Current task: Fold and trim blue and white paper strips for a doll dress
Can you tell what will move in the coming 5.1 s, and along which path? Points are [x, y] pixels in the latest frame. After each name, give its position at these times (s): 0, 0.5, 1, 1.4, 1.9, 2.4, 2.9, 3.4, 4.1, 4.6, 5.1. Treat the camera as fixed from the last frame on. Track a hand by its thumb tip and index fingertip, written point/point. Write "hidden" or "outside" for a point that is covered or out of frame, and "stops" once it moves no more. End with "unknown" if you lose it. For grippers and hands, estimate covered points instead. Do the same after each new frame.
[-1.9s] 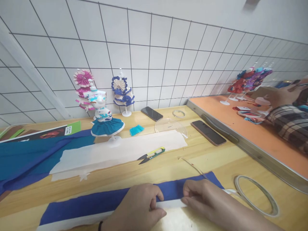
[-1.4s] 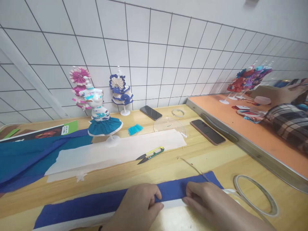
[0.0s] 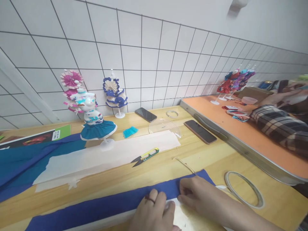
blue and white paper strip: [123, 205] [122, 207] [123, 205] [126, 204] [127, 203] [127, 203] [127, 202] [128, 202] [129, 201] [129, 202] [127, 203]
thin roll of double-sided tape: [244, 189] [244, 189] [244, 189] [244, 189] [245, 185] [246, 183] stops
curled white tape backing strip: [183, 222] [183, 222] [195, 212] [222, 200] [217, 188] [212, 178] stops
left hand: [172, 227]/[168, 207] [179, 230]/[175, 200] outside/[176, 200] [179, 230]/[176, 199] [180, 228]/[177, 199] [180, 228]/[176, 199] [180, 226]/[177, 198] [177, 222]/[176, 197] [176, 218]/[176, 197] [177, 220]/[176, 198] [179, 226]/[176, 198]
right hand: [186, 196]/[190, 202] [187, 191]/[193, 201] [205, 189]/[218, 202] [218, 178]/[231, 193] unknown

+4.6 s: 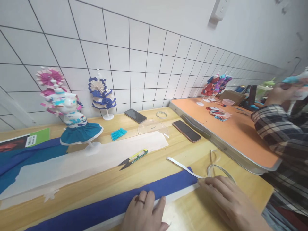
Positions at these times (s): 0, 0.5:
right hand: [209, 197]/[196, 186] [203, 200]/[191, 184]

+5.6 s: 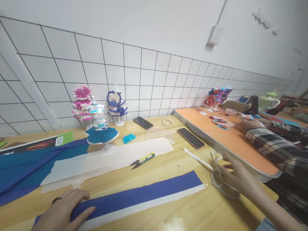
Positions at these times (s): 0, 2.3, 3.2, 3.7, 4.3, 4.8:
blue and white paper strip: [130, 200] [142, 197] [148, 192] [147, 195] stops
yellow and black thread snips: [143, 160] [230, 206] [226, 184] [219, 193] [222, 190] [225, 188]
thin roll of double-sided tape: [225, 182] [273, 173] stops
left hand: [92, 206]/[89, 200] [199, 188]/[197, 185] [197, 186]/[195, 184] [200, 186]/[196, 184] [203, 188]/[200, 185] [198, 186]/[199, 187]
right hand: [218, 163]/[221, 153] [230, 211]/[223, 199] [224, 190]/[224, 188] [237, 204]/[229, 203] [239, 198]/[239, 202] [244, 196]/[239, 197]

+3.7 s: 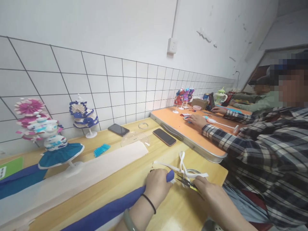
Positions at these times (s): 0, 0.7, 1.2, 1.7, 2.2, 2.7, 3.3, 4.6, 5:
blue and white paper strip: [120, 209] [120, 209] [118, 209] [114, 211] [109, 213] [107, 214] [142, 198] [153, 190] [154, 189]
yellow and black thread snips: [189, 184] [188, 181] [190, 178] [190, 179] [191, 175] [194, 173] [201, 167] [199, 180] [183, 205]
right hand: [199, 190]/[194, 191] [198, 184]/[198, 188] [201, 182]/[198, 184] [203, 183]/[199, 185] [202, 178]/[199, 180] [206, 176]/[201, 178] [206, 169]/[197, 167] [195, 178]/[196, 186] [182, 191]/[182, 215]

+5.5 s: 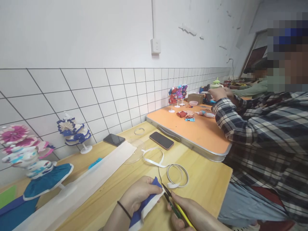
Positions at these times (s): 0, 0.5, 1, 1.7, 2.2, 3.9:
blue and white paper strip: [146, 205] [145, 204] [144, 204] [134, 204] [134, 214] [167, 229]
yellow and black thread snips: [177, 207] [174, 205] [172, 202] [182, 212] [180, 188] [189, 180]
left hand: [165, 192]/[163, 196] [164, 190]/[163, 192] [163, 191]/[163, 192] [155, 174]/[150, 180] [165, 185]/[164, 187] outside
right hand: [171, 192]/[167, 209] [167, 187]/[165, 206] [166, 186]/[166, 206] [174, 196]/[176, 221] [190, 193]/[183, 191] unknown

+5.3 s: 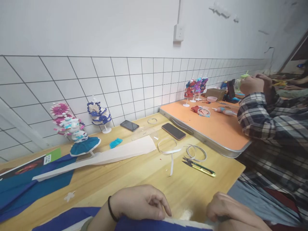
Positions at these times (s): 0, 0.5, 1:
blue and white paper strip: [144, 225] [136, 224] hidden
left hand: [171, 222]/[173, 221] [156, 200]/[162, 201] [120, 182]/[125, 179]

